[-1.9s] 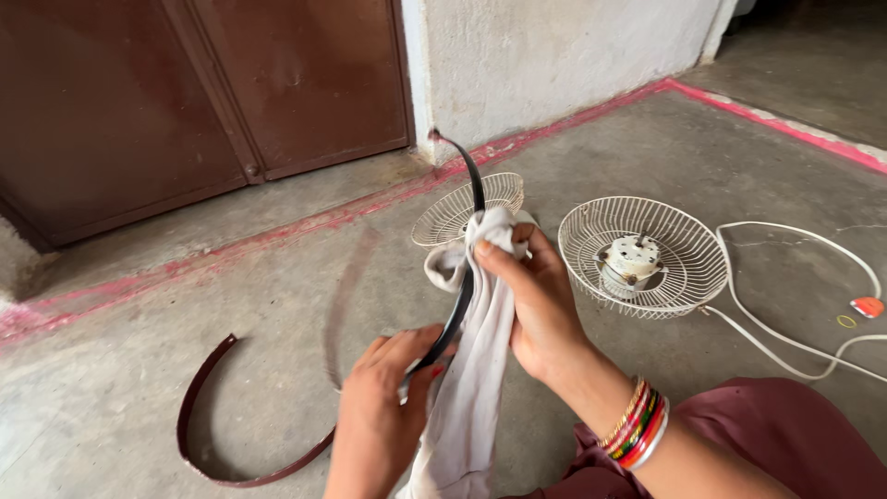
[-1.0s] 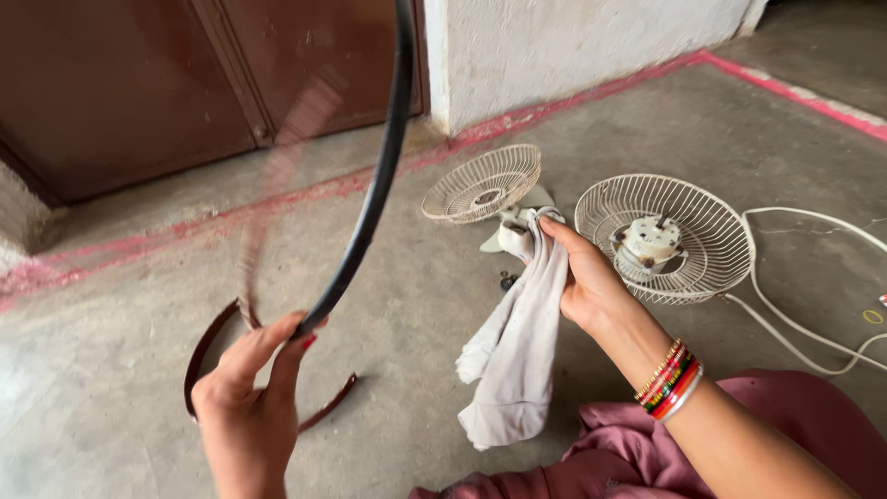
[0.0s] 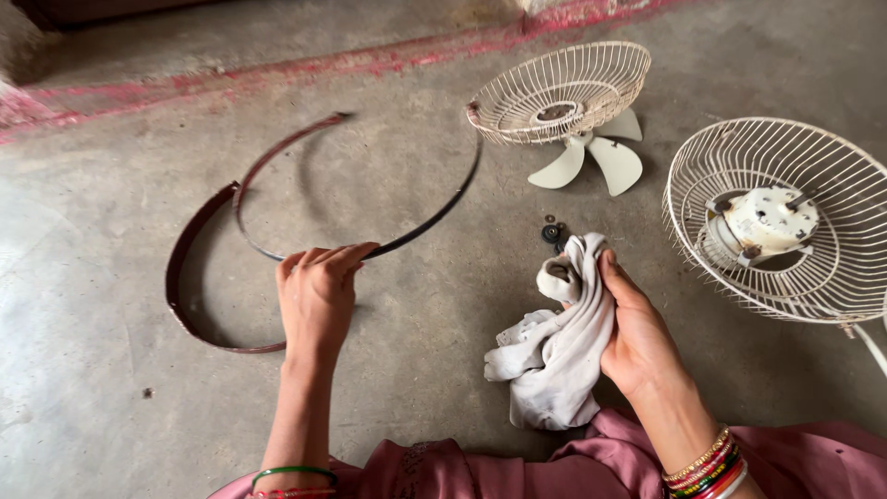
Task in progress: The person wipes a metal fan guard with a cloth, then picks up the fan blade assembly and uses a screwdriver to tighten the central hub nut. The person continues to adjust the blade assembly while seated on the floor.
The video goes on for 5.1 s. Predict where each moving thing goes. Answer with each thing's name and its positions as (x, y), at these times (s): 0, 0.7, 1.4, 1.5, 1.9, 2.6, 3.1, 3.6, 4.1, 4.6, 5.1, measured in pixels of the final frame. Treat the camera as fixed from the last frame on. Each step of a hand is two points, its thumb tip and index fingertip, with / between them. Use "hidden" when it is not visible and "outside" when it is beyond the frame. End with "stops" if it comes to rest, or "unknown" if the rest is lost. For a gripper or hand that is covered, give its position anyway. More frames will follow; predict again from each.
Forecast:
thin black and maroon metal ring band: (385, 248) (313, 262) (325, 261) stops
wide maroon curved metal band: (177, 313) (177, 313) (161, 301) (161, 307) (247, 259) hidden hidden hidden outside outside (863, 400)
white cloth: (561, 335) (539, 324) (537, 326) (541, 332) (627, 288) outside outside outside (768, 341) (738, 349) (763, 334)
left hand: (360, 259)/(373, 245) (377, 284)/(372, 256) (305, 296)/(317, 293) (297, 274)/(296, 268) (234, 220)/(220, 196) outside outside outside (673, 205)/(678, 214) (691, 219)/(690, 211) (686, 212)/(642, 184)
right hand: (613, 255)/(583, 251) (580, 261)/(565, 254) (586, 285)/(560, 276) (589, 284)/(565, 276) (739, 202)/(696, 182) outside outside outside (835, 214)/(779, 207) (794, 210)/(741, 186) (771, 245)/(771, 227)

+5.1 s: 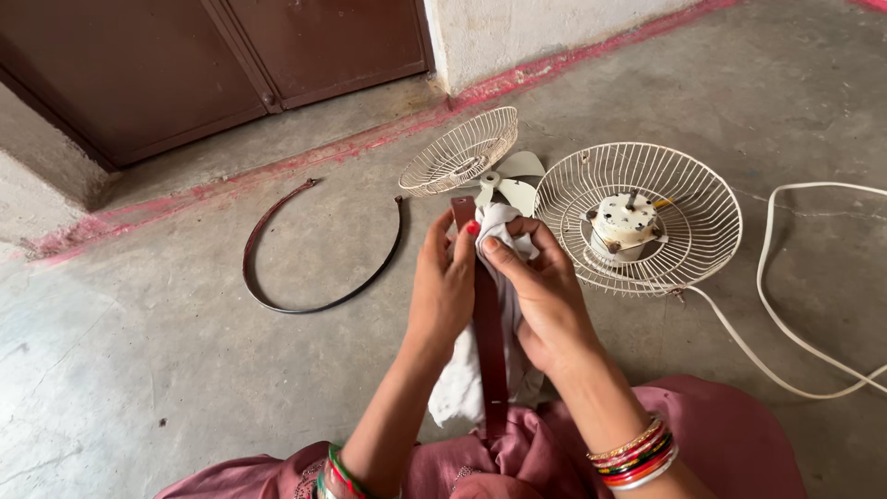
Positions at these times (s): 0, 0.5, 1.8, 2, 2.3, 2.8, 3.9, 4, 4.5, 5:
wide maroon curved metal band: (489, 326) (504, 275) (432, 244) (400, 252) (424, 280) (318, 260) (294, 273) (290, 274) (287, 279) (346, 255)
white cloth: (507, 305) (532, 283) (452, 270) (420, 297) (469, 294) (342, 321) (402, 342) (414, 346) (411, 356) (350, 271)
left hand: (469, 231)/(459, 217) (505, 304)/(485, 286) (434, 281)/(427, 269) (405, 277)/(399, 270) (425, 307)/(421, 302) (321, 288)/(330, 286) (317, 281)/(307, 293) (314, 283)/(304, 296) (302, 276)/(306, 293) (342, 291)/(336, 243)
right hand: (492, 244)/(501, 232) (550, 218)/(536, 211) (433, 276)/(435, 272) (415, 282)/(411, 266) (462, 197)/(464, 193) (327, 289)/(320, 283) (420, 311)/(413, 323) (451, 304)/(441, 314) (426, 312)/(417, 310) (368, 237)/(378, 232)

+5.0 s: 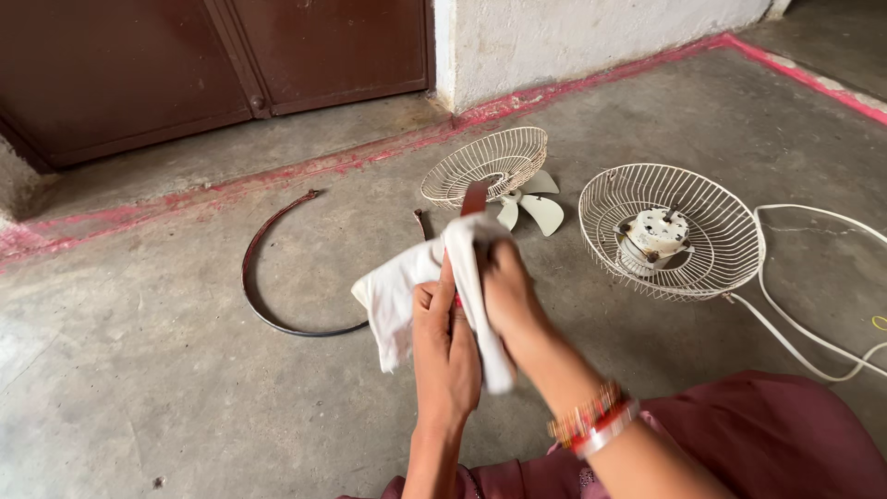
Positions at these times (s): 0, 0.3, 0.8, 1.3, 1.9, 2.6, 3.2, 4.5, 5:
wide maroon curved metal band: (464, 263) (453, 282) (435, 250) (395, 323) (371, 337) (407, 357) (425, 371) (320, 330) (323, 353)
white cloth: (437, 284) (432, 253) (458, 319) (444, 390) (411, 345) (467, 378) (460, 376) (488, 373) (482, 366)
left hand: (461, 301)/(451, 251) (462, 295)/(439, 256) (452, 331)/(436, 270) (358, 297)/(379, 282) (337, 318)/(344, 313) (310, 356)/(342, 332) (289, 341)/(343, 359) (338, 324)/(351, 343) (340, 349)/(345, 368)
right hand: (466, 247)/(462, 244) (456, 210)/(453, 208) (460, 282)/(448, 271) (438, 331)/(435, 342) (424, 330)/(428, 337) (477, 326)/(471, 342) (456, 347)/(465, 355) (521, 332)/(509, 334) (512, 329)/(503, 335)

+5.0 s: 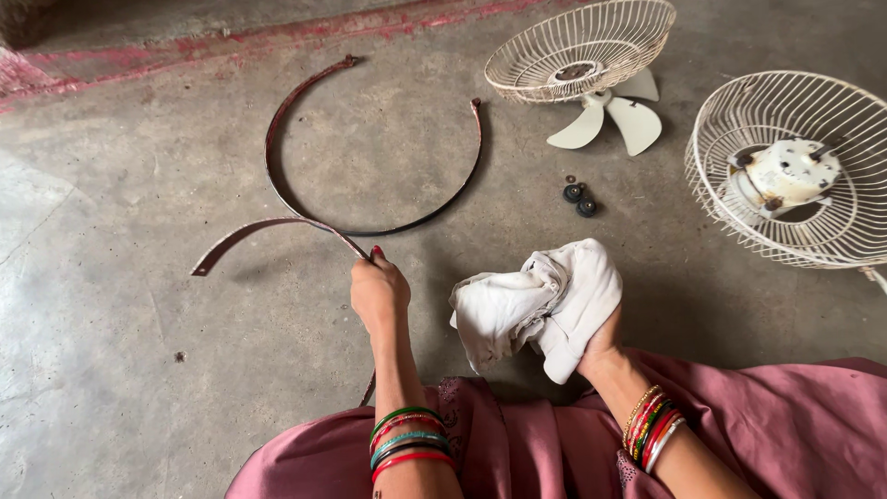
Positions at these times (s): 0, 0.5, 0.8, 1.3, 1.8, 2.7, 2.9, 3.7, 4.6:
wide maroon curved metal band: (358, 249) (354, 248) (351, 230) stops
white cloth: (541, 305) (541, 295) (536, 296) (547, 311) (684, 304) (549, 282) (654, 244) stops
wire fan guard with motor and cord: (796, 172) (796, 172) (796, 172) (796, 172) (796, 172) (796, 172) (796, 172) (783, 168) (844, 201)
left hand: (376, 249)/(380, 268) (382, 274)/(376, 268) (393, 259)/(351, 252) (542, 275)/(525, 245) (616, 314)/(598, 264) (503, 272)/(449, 263) (567, 235)/(512, 197) (651, 162)/(630, 186) (676, 210)/(649, 216)
right hand: (577, 261)/(565, 266) (547, 258)/(553, 265) (533, 267)/(546, 258) (562, 266)/(537, 261) (655, 257)/(629, 259) (741, 249)/(728, 246) (843, 218)/(823, 211) outside (872, 205)/outside

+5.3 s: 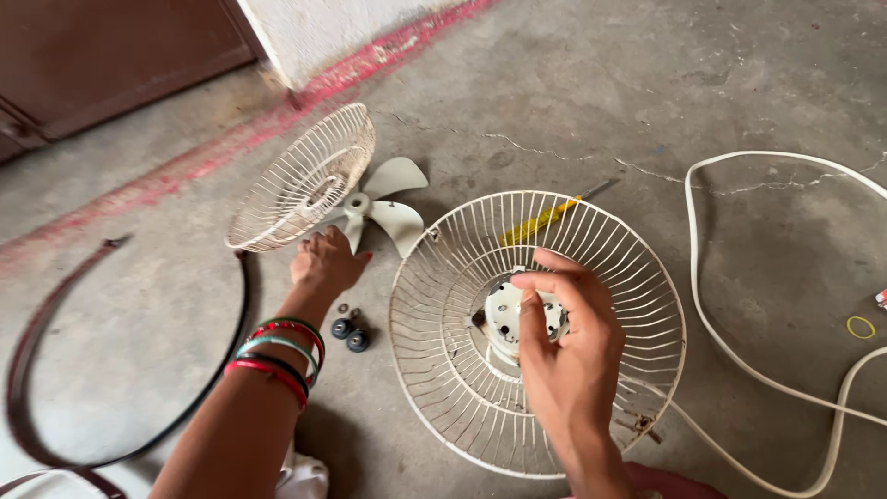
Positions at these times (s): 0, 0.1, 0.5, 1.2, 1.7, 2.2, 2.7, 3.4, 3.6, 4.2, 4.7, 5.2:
five-blade fan propeller: (358, 207) (358, 205) (358, 208) (405, 115) (347, 278) hidden hidden hidden hidden hidden outside outside
left hand: (373, 255)/(331, 233) (373, 252)/(333, 227) (357, 238)/(338, 225) (396, 162)/(407, 169) (339, 402)/(415, 330) unknown
right hand: (530, 298)/(522, 287) (527, 301)/(518, 287) (524, 292)/(513, 284) (543, 297)/(529, 287) (523, 321)/(513, 316) (508, 366)/(499, 365) unknown

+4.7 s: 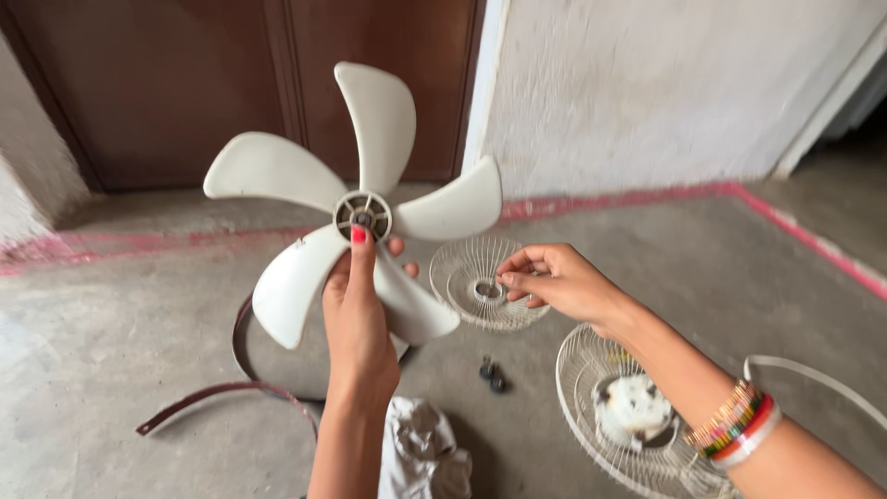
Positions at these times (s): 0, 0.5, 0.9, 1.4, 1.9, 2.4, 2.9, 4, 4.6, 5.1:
five-blade fan propeller: (362, 218) (391, 241) (386, 239) (389, 244) (402, 250) (432, 258) (557, 314) (572, 371) (558, 341) (561, 342)
small metal nut: (499, 364) (499, 364) (499, 364) (499, 364) (499, 364) (501, 388) (658, 406) (606, 369) (586, 346) (584, 348)
left hand: (361, 235)/(387, 233) (388, 253)/(413, 252) (383, 251)/(407, 249) (386, 252)/(407, 250) (400, 259)/(419, 258) (426, 268)/(448, 269) (557, 332)/(551, 335) (566, 386)/(561, 367) (547, 347)/(546, 329) (566, 364)/(558, 347)
right hand: (508, 278)/(501, 278) (496, 368)/(494, 362) (501, 402)/(497, 375) (508, 392)/(503, 384) (492, 403)/(497, 390) (499, 387)/(502, 385) (677, 411)/(667, 399) (631, 385)/(622, 353) (618, 365)/(593, 335) (606, 368)/(598, 336)

